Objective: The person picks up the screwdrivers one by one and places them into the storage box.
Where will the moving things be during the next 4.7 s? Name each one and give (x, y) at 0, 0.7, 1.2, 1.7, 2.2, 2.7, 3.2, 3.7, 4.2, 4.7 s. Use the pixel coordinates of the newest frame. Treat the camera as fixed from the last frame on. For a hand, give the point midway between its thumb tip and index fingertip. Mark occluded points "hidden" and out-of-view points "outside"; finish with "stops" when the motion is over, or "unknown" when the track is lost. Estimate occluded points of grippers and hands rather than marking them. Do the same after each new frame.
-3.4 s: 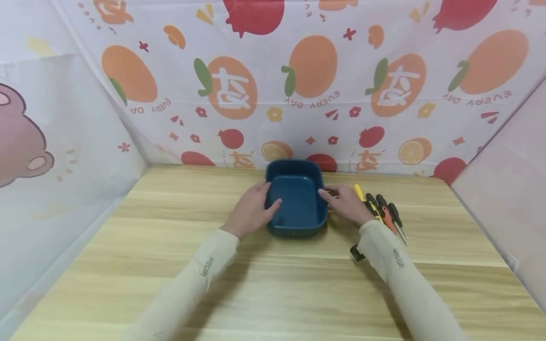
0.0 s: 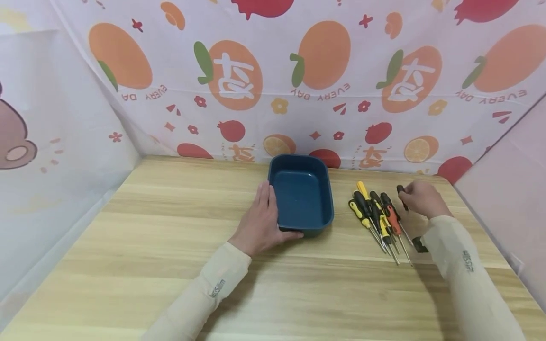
small dark green-black screwdriver: (404, 199) (314, 184) (296, 192) (291, 192) (278, 192) (276, 190) stops
right hand: (389, 201) (299, 171) (281, 180) (275, 183) (264, 184) (261, 185) (272, 174) (322, 160) (372, 182) (377, 205)

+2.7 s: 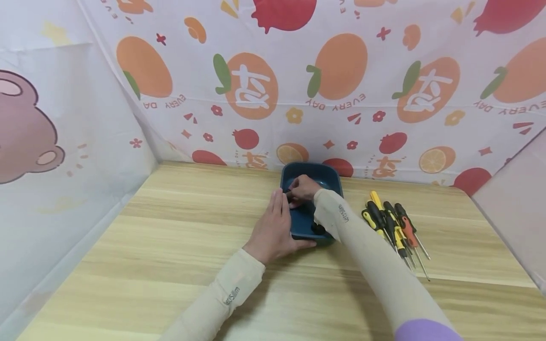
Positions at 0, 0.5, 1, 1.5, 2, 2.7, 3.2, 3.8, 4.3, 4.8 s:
black-handled screwdriver: (401, 211) (401, 211) (401, 211) (401, 211) (403, 213) (409, 217) (416, 216) (373, 184) (331, 186) (305, 195)
right hand: (274, 192) (285, 182) (335, 168) (387, 192) (392, 215) (394, 220) (399, 213) (358, 176) (318, 171) (291, 184)

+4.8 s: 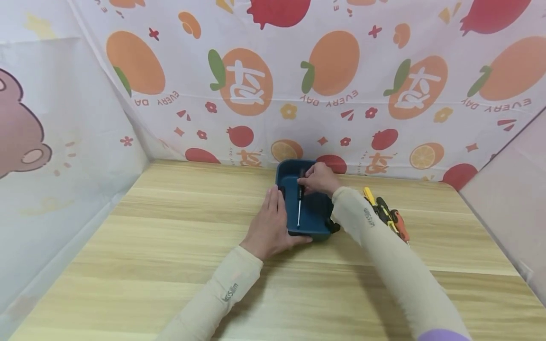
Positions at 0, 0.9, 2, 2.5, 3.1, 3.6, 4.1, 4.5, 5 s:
black-handled screwdriver: (301, 191) (289, 197) stops
orange-handled screwdriver: (401, 224) (401, 224) (401, 224) (401, 224) (401, 224) (402, 225) (404, 223) (393, 195) (348, 178)
right hand: (287, 181) (276, 190) (302, 170) (351, 173) (379, 201) (383, 218) (385, 219) (374, 189) (332, 165)

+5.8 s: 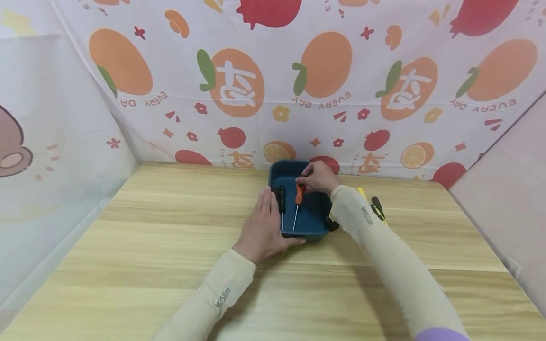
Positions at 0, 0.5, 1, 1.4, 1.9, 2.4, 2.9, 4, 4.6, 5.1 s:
orange-handled screwdriver: (299, 193) (292, 198) stops
small black screwdriver: (376, 203) (376, 203) (376, 203) (376, 203) (376, 203) (376, 203) (376, 203) (381, 203) (370, 182) (326, 182)
right hand: (285, 178) (276, 187) (273, 188) (273, 188) (281, 180) (338, 163) (372, 186) (368, 202) (353, 173) (310, 170)

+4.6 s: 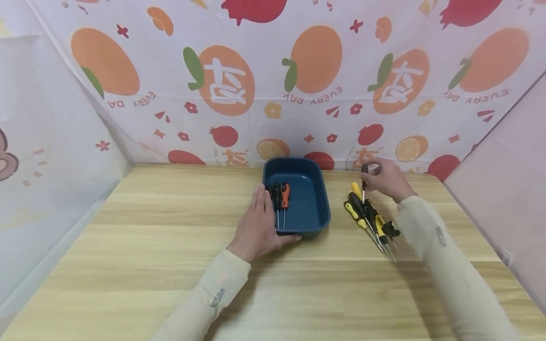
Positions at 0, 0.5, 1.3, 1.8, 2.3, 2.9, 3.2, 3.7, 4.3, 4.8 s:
small black screwdriver: (364, 177) (321, 179) (298, 189) (294, 196) stops
small black and yellow screwdriver: (381, 223) (381, 223) (381, 223) (381, 223) (381, 223) (381, 223) (381, 223) (381, 223) (381, 223) (373, 211)
right hand: (348, 169) (304, 168) (282, 184) (277, 192) (277, 192) (277, 189) (286, 174) (333, 171) (354, 199) (353, 203)

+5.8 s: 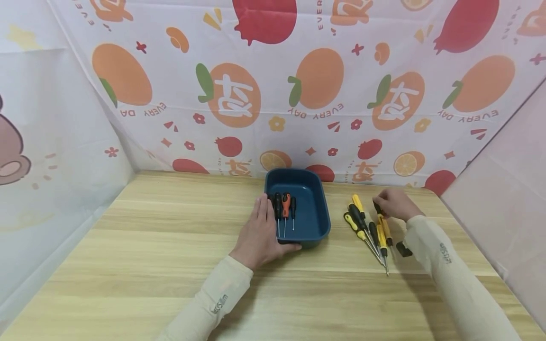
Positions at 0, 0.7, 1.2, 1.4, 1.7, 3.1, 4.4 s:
small black and yellow screwdriver: (378, 208) (341, 190) (306, 193) (303, 199) (301, 203) (300, 206) (301, 210)
right hand: (361, 202) (324, 180) (290, 183) (286, 190) (283, 193) (282, 199) (357, 199)

